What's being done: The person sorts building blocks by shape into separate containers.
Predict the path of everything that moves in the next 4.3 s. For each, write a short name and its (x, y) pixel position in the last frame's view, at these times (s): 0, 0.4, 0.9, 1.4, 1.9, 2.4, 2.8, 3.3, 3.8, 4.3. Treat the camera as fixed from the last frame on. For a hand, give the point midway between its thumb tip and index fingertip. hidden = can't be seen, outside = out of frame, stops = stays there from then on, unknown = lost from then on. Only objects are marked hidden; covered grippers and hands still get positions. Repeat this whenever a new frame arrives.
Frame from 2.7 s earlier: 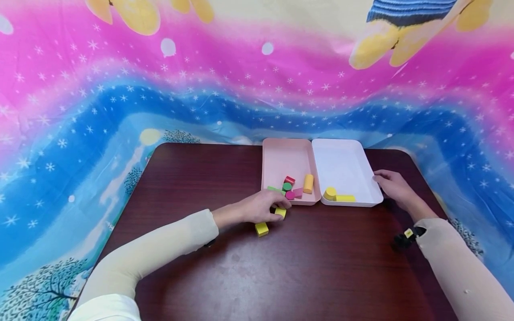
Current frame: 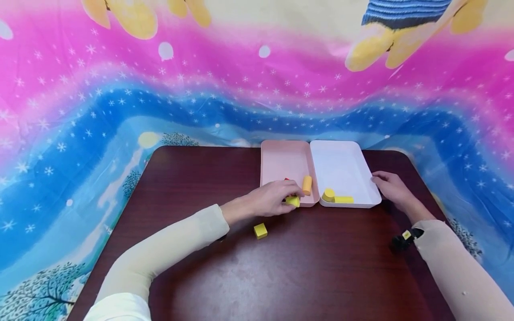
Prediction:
short yellow cylinder block: (293, 202) (299, 193) (308, 185) (315, 179) (320, 176) (323, 175) (327, 175) (329, 177) (327, 180) (326, 182)
left hand: (303, 203) (309, 195) (315, 186) (323, 180) (328, 177) (331, 176) (333, 177) (337, 177) (334, 180) (333, 182)

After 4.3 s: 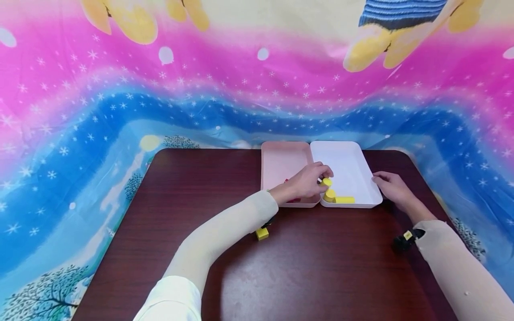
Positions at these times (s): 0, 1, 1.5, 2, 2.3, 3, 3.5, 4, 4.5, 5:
short yellow cylinder block: (327, 183) (361, 176) stops
left hand: (334, 183) (322, 183) (309, 189) (305, 189) (302, 187) (283, 200) (272, 209) (268, 224) (267, 233) (267, 235)

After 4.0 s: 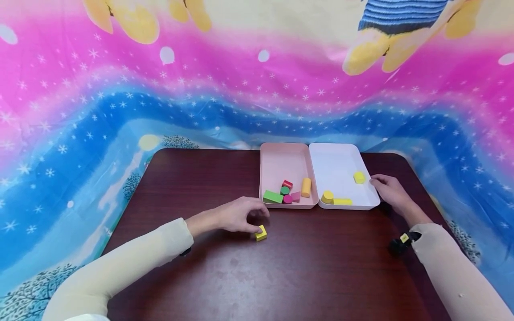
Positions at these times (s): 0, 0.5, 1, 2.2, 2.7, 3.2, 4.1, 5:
yellow cube block: (261, 233) (261, 232) (261, 233) (279, 222) (292, 206) (301, 199) (317, 176) (322, 169)
left hand: (267, 225) (266, 234) (266, 236) (285, 226) (299, 210) (307, 202) (324, 179) (330, 171)

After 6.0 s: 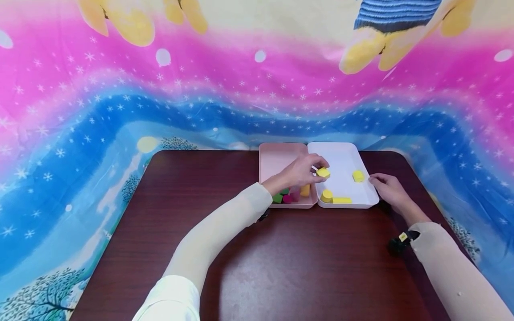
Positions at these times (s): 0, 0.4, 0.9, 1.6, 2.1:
yellow cube block: (323, 173) (324, 179) (324, 187) stops
left hand: (331, 175) (332, 180) (332, 184) (323, 182) (319, 185)

